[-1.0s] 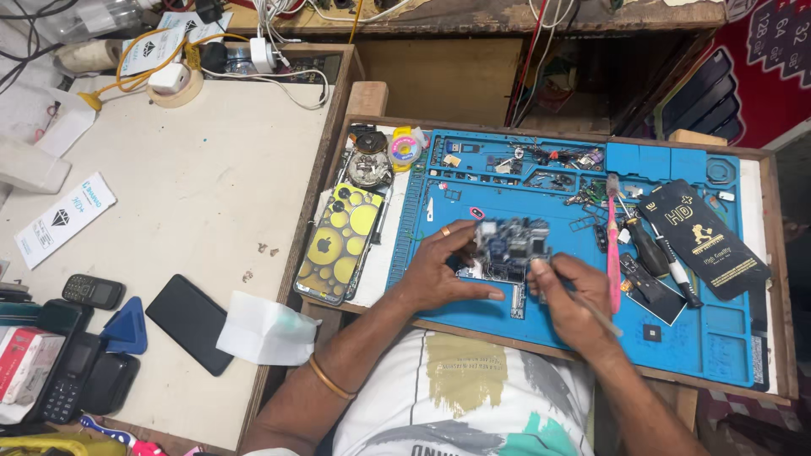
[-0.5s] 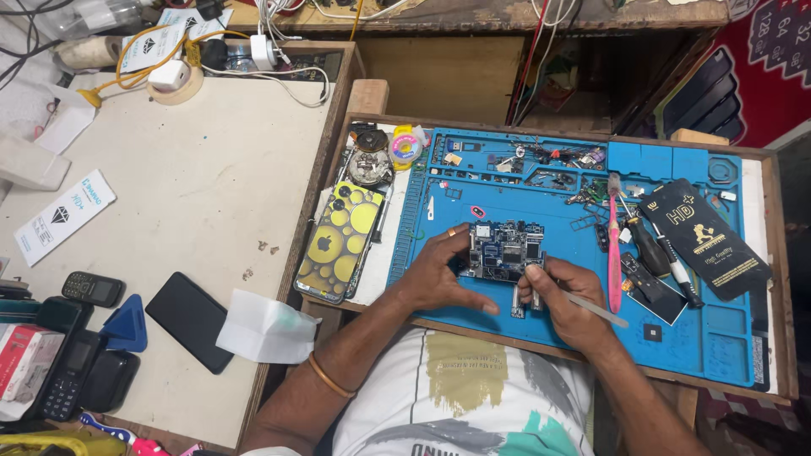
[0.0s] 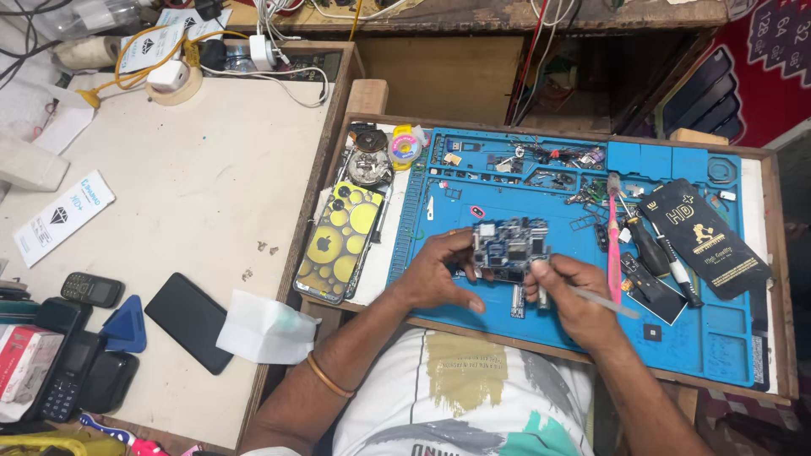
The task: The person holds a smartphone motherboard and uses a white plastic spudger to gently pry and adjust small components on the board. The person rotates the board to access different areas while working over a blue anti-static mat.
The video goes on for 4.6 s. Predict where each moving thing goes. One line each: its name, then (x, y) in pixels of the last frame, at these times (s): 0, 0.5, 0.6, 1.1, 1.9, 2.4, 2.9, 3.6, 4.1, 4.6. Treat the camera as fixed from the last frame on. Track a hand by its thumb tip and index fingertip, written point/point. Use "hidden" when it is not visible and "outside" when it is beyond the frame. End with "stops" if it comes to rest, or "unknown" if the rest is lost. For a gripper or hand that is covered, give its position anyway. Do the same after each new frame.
thin white-silver spudger tool: (603, 301) (601, 301) (595, 304) (593, 307) (607, 297) (604, 299) (602, 300) (600, 300) (585, 307) (588, 296)
left hand: (483, 314)/(496, 249) (474, 314)/(498, 250) (474, 316)/(496, 259) (492, 299)/(494, 242) (495, 292)/(483, 225) (495, 292)/(481, 227) (494, 287)/(482, 227) (496, 291)/(487, 229) (493, 278)/(485, 221) (492, 275)/(475, 214)
right hand: (539, 267)/(528, 282) (536, 267)/(525, 280) (534, 268)/(522, 281) (530, 272)/(519, 289) (540, 267)/(528, 287) (538, 268)/(526, 290) (535, 268)/(524, 290) (534, 269)/(522, 292) (522, 275)/(517, 287) (534, 264)/(522, 263)

